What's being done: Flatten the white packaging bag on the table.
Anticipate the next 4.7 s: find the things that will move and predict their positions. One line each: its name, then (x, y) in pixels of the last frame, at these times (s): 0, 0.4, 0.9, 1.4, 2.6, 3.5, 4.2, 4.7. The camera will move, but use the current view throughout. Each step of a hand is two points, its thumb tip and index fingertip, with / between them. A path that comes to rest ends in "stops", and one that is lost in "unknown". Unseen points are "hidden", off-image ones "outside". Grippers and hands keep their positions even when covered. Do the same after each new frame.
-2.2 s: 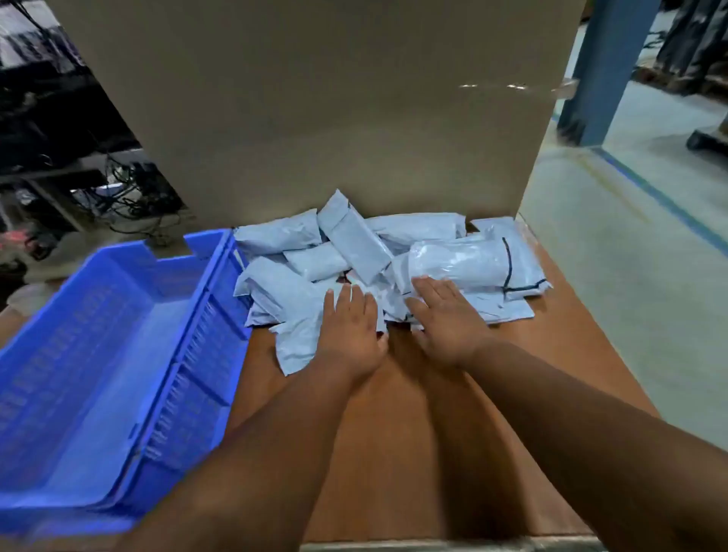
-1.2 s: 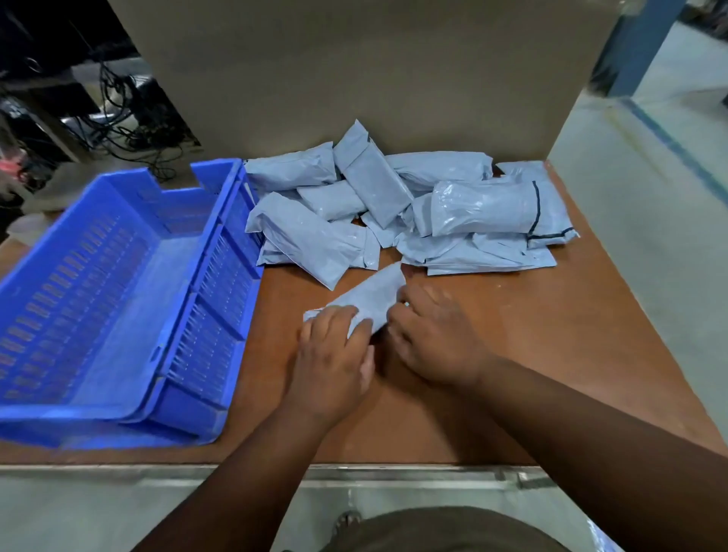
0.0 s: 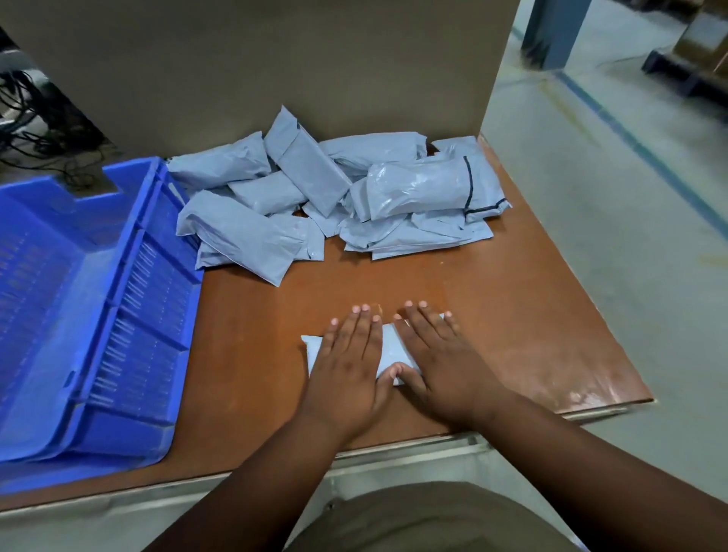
left hand: (390, 363)/(374, 320) (384, 356)/(371, 314) (337, 370)/(324, 328) (338, 373)/(327, 332) (368, 355)/(357, 316) (399, 340)/(388, 309) (344, 381)/(327, 338) (344, 383)/(327, 339)
right hand: (399, 361)/(403, 317) (395, 354)/(398, 312) (344, 365)/(342, 326) (344, 365)/(341, 323) (375, 348)/(373, 313) (411, 330)/(410, 297) (365, 376)/(357, 333) (356, 390)/(347, 351)

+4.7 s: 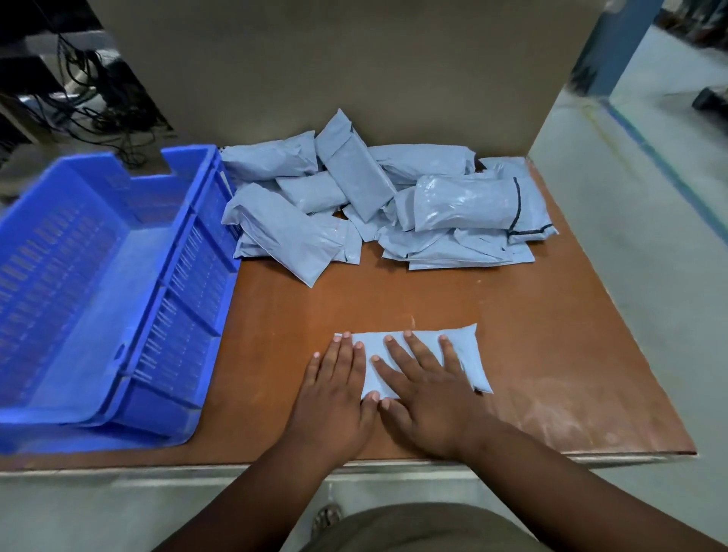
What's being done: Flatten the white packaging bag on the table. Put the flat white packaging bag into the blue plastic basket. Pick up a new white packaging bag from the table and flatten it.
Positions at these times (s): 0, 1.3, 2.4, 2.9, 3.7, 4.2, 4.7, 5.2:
white packaging bag: (409, 363) (415, 365) (156, 217) (71, 247) (93, 239) (93, 256) stops
left hand: (373, 390)/(359, 343) (403, 365)/(393, 316) (114, 240)/(85, 232) (28, 286)/(11, 282) (65, 271)/(66, 262) (67, 228)/(70, 211) (313, 235)/(301, 216) (416, 282)/(407, 258)
right hand: (385, 399)/(378, 358) (428, 373)/(423, 328) (191, 150)/(181, 142) (84, 194)/(90, 184) (99, 219)/(90, 221) (100, 198)/(88, 192) (329, 213)/(324, 203) (472, 229)/(470, 183)

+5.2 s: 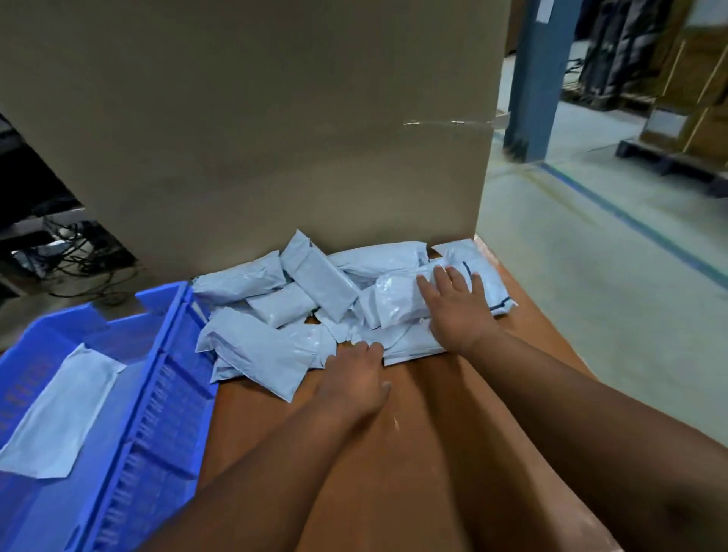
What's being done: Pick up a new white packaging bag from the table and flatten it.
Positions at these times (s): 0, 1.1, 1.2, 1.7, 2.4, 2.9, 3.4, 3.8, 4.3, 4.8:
white packaging bag with black stripe: (423, 293) (375, 473) (374, 471) (372, 473) (370, 476) (378, 478) (378, 477) (376, 473) (373, 474) (371, 477)
left hand: (390, 382)/(378, 358) outside/(291, 495) (309, 541)/(297, 483) (346, 510)/(335, 450) (343, 496)/(329, 439) (381, 479)/(376, 431) (384, 477)/(378, 429) (334, 512)/(324, 455) (330, 514)/(321, 460) (388, 515)/(390, 455)
right hand: (435, 316)/(423, 276) (368, 511)/(361, 498) (360, 517)/(356, 496) (345, 487)/(349, 440) (351, 481)/(353, 433) (397, 480)/(401, 430) (395, 480)/(400, 430) (354, 505)/(353, 448) (342, 514)/(342, 459) (413, 507)/(410, 445)

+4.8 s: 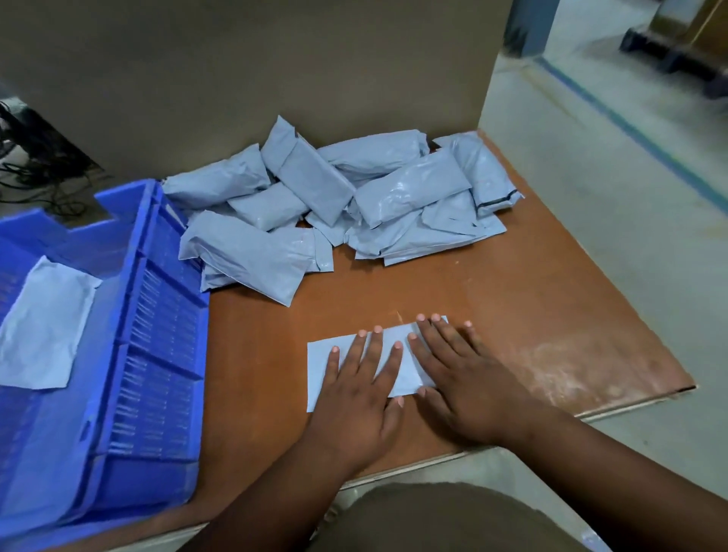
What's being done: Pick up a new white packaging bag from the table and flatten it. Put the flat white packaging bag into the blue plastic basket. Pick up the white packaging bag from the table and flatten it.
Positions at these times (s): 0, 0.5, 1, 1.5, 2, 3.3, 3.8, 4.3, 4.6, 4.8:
white packaging bag with black stripe: (381, 363) (382, 362) (370, 364) (280, 279) (72, 272) (78, 309) (51, 319) stops
white packaging bag: (412, 188) (412, 188) (412, 188) (412, 188) (412, 188) (412, 188) (412, 188) (412, 188) (421, 173) (423, 173)
left hand: (398, 395)/(397, 344) (401, 392)/(400, 342) (367, 375)/(351, 324) (231, 300)/(219, 292) outside outside (107, 202)/(104, 194) (354, 237)/(348, 231) (399, 226)/(381, 205) (396, 212)/(384, 168)
right hand: (421, 387)/(416, 335) (418, 385)/(414, 337) (385, 376)/(379, 330) (318, 228)/(314, 226) (56, 187)/(48, 184) (19, 264)/(25, 263) (151, 181)/(144, 169) (388, 226)/(387, 214) (429, 211)/(419, 181) (415, 208)/(411, 168)

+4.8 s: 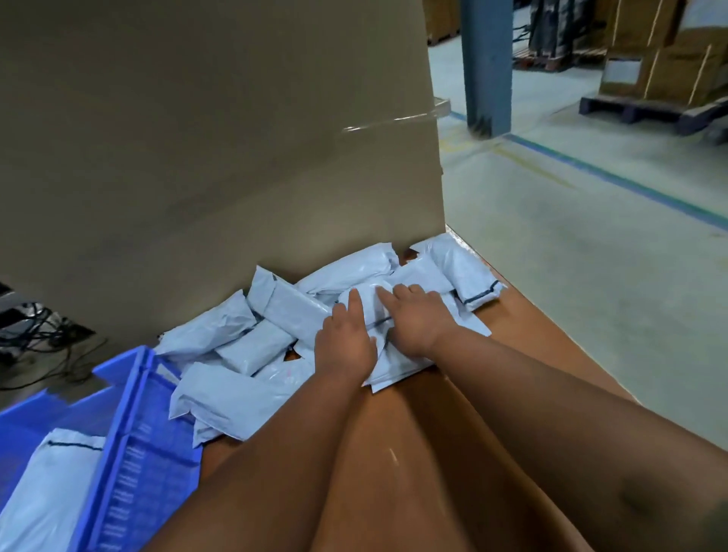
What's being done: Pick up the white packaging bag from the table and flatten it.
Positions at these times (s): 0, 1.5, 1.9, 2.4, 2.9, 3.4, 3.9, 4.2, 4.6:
white packaging bag: (395, 290) outside outside outside outside outside outside outside outside
left hand: (372, 337)/(353, 296) outside/(289, 538) outside/(293, 538) outside/(283, 509) outside/(303, 507) outside/(306, 521) (354, 547)/(342, 488) (357, 545)/(347, 490) (348, 548)/(338, 489)
right hand: (392, 328)/(381, 289) outside/(329, 525) outside/(318, 512) (310, 547)/(316, 491) (322, 542)/(326, 491) (319, 549)/(325, 498) (364, 532)/(360, 475) (365, 529)/(360, 474) (360, 533)/(355, 475)

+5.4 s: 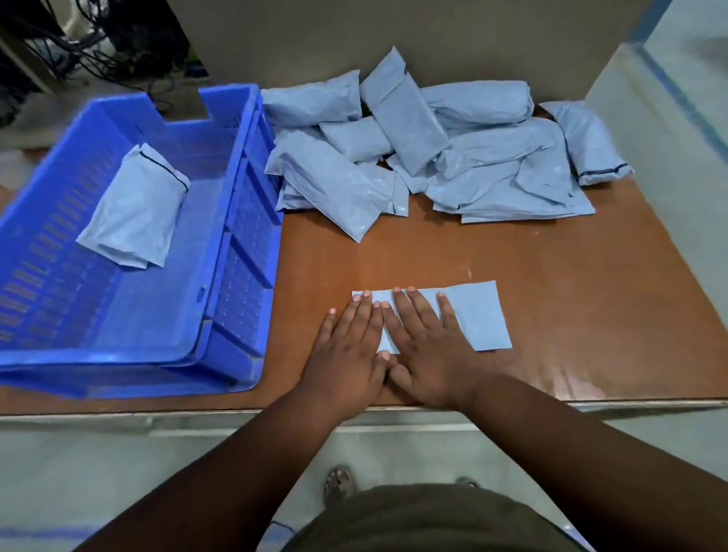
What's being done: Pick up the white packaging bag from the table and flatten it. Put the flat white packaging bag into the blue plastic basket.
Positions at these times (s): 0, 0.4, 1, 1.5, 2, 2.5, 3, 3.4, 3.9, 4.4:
white packaging bag: (430, 320) (426, 321) (428, 321) (430, 321) (426, 289) (303, 147) (137, 190) (152, 202) (158, 204) hidden
left hand: (381, 351)/(377, 307) (425, 347)/(417, 297) (444, 354)/(444, 304) (404, 327)/(392, 286) (399, 286)/(381, 273) (264, 168)/(233, 161) (112, 210)/(70, 206) (117, 214)/(121, 205) (131, 206)/(126, 189) (181, 111)/(175, 103)
right hand: (390, 356)/(388, 307) (441, 331)/(434, 289) (460, 352)/(461, 304) (466, 321)/(453, 293) (461, 274)/(458, 265) (362, 77)/(348, 62) (152, 101)/(146, 100) (153, 150)/(156, 156) (144, 157)/(150, 153) (190, 102)/(193, 100)

